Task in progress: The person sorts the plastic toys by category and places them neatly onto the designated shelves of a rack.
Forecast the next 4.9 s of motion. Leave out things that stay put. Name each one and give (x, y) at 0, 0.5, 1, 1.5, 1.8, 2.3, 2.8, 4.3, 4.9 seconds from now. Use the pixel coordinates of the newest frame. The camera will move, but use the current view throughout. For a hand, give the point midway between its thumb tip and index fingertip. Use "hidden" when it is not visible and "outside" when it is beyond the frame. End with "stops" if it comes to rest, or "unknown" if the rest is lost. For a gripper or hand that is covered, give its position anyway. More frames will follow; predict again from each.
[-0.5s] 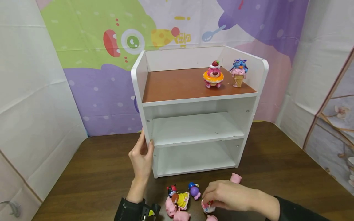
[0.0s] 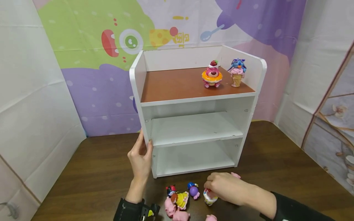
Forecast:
pink bear in yellow ice cream cup toy: (210, 196) (209, 199) (209, 199) (209, 198) (210, 197) (209, 195) (210, 195) (208, 188) (200, 161)
right hand: (205, 189) (204, 191) (200, 193) (205, 195) (204, 191) (204, 189) (203, 188) (205, 177) (197, 150)

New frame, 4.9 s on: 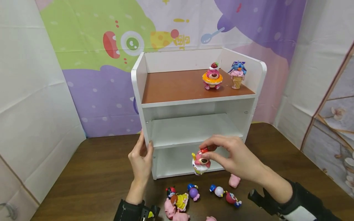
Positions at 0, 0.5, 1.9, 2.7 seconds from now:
pink bear in yellow ice cream cup toy: (201, 162) (196, 125) (185, 76) (185, 78)
right hand: (198, 151) (193, 114) (183, 65) (183, 67)

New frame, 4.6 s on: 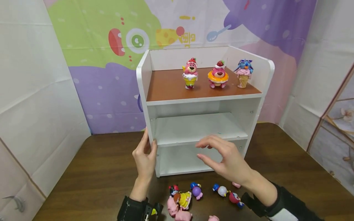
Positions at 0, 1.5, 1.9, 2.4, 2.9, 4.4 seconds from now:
right hand: (195, 151) (182, 196) (179, 197) (179, 196) (185, 188) (186, 192)

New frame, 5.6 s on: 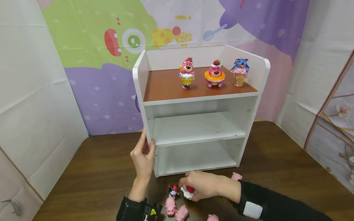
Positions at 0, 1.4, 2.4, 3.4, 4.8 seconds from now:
yellow ice cream cone toy with strawberry topping: (188, 192) (190, 198) (188, 195) (188, 195) (184, 154)
right hand: (184, 190) (185, 192) (185, 191) (186, 192) (182, 152)

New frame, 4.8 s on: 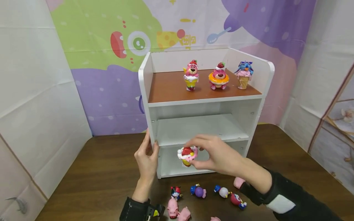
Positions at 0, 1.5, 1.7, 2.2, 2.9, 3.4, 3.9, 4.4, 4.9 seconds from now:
yellow ice cream cone toy with strawberry topping: (188, 155) (159, 84) stops
right hand: (185, 153) (159, 83) (160, 81) (159, 80) (168, 79) (211, 108) (249, 123) (248, 125) unknown

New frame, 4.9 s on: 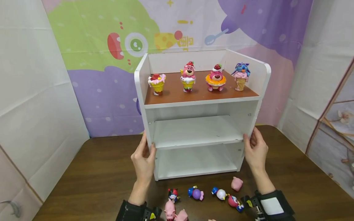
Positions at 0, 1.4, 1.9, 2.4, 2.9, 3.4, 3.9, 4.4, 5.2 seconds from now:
red, black and blue candy-shaped toy: (173, 195) (173, 195) (173, 195) (175, 195) (174, 194) (173, 181) (169, 150) (168, 135) (166, 132)
left hand: (149, 136) (171, 172) (174, 186) (175, 189) (175, 187) (174, 175) (171, 148) (168, 133) (162, 130)

